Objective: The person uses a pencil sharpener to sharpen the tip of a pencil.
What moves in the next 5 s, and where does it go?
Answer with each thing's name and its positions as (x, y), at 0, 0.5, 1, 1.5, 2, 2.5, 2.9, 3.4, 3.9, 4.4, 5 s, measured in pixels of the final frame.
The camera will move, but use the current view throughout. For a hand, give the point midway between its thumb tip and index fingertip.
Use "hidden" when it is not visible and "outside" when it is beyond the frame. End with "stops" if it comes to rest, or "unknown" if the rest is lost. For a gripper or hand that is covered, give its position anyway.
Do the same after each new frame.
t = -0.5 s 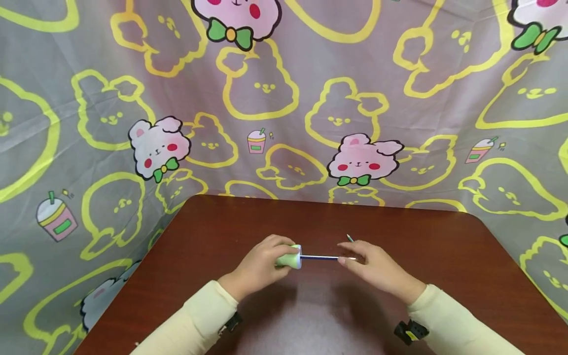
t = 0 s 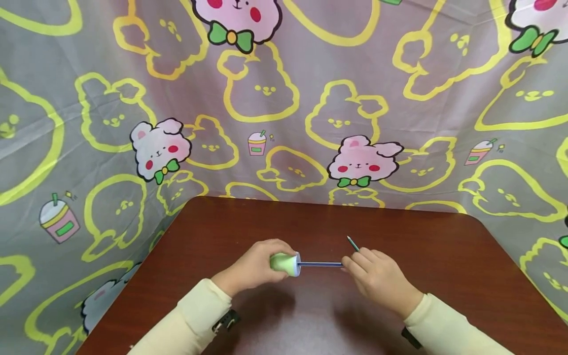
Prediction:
dark blue pencil: (325, 264) (325, 267) (322, 254) (322, 264) (322, 268) (322, 260) (324, 263) (325, 268) (321, 253) (322, 259) (324, 266)
right hand: (346, 262) (341, 277) (339, 251) (342, 262) (339, 278) (335, 257) (344, 261) (341, 277) (339, 253) (342, 259) (341, 273)

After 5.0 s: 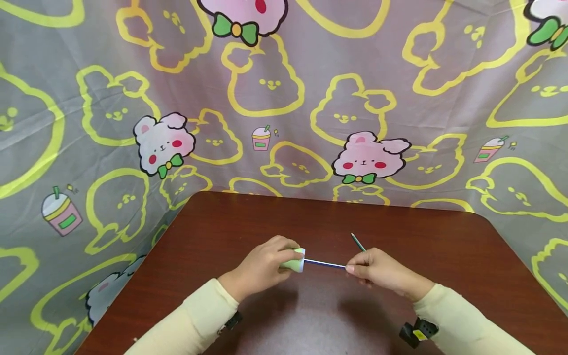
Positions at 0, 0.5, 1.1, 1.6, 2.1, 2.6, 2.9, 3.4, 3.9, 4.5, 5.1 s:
right hand: (346, 272) (348, 260) (344, 277) (340, 256) (345, 261) (343, 277) (338, 262) (346, 260) (343, 278) (342, 259) (342, 278)

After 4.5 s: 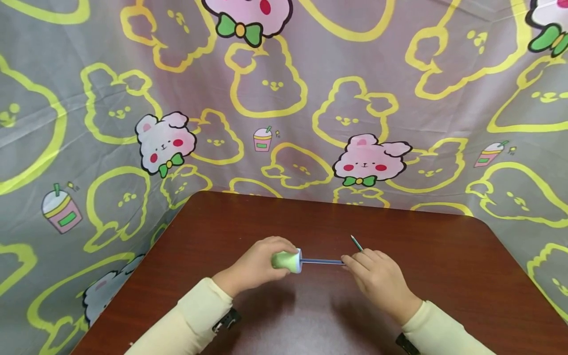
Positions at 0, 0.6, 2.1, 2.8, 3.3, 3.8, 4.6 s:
right hand: (343, 261) (342, 280) (342, 281) (345, 259) (339, 272) (339, 252) (339, 278)

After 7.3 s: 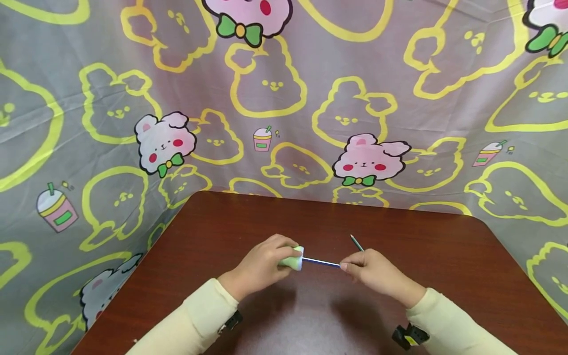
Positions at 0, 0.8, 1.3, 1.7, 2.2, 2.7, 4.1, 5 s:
left hand: (296, 263) (294, 263) (295, 263) (293, 263) (294, 265) (293, 262) (297, 264) (289, 254)
right hand: (338, 269) (339, 270) (338, 266) (345, 262) (341, 278) (337, 264) (341, 265) (348, 262)

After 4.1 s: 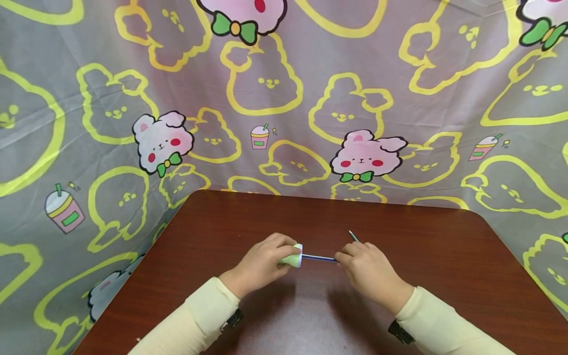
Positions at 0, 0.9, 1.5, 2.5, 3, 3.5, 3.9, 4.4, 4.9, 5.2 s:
green pencil sharpener with pale blue cap: (289, 255) (283, 248) (280, 243) (283, 244) stops
dark blue pencil: (324, 258) (326, 253) (327, 248) (333, 239) (333, 237) (331, 238) (328, 241) (326, 246) (325, 249) (325, 251)
left hand: (295, 261) (287, 251) (285, 247) (289, 246) stops

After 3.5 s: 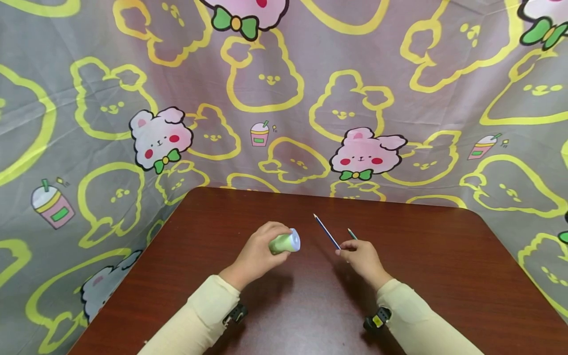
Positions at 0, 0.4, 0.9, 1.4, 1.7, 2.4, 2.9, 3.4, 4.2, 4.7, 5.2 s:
dark blue pencil: (330, 236) (327, 239) (325, 244) (324, 247) stops
right hand: (338, 252) (334, 255) (332, 259) (331, 259) (331, 260) (333, 262) (332, 262) (332, 249) (348, 246) (357, 250) (366, 254)

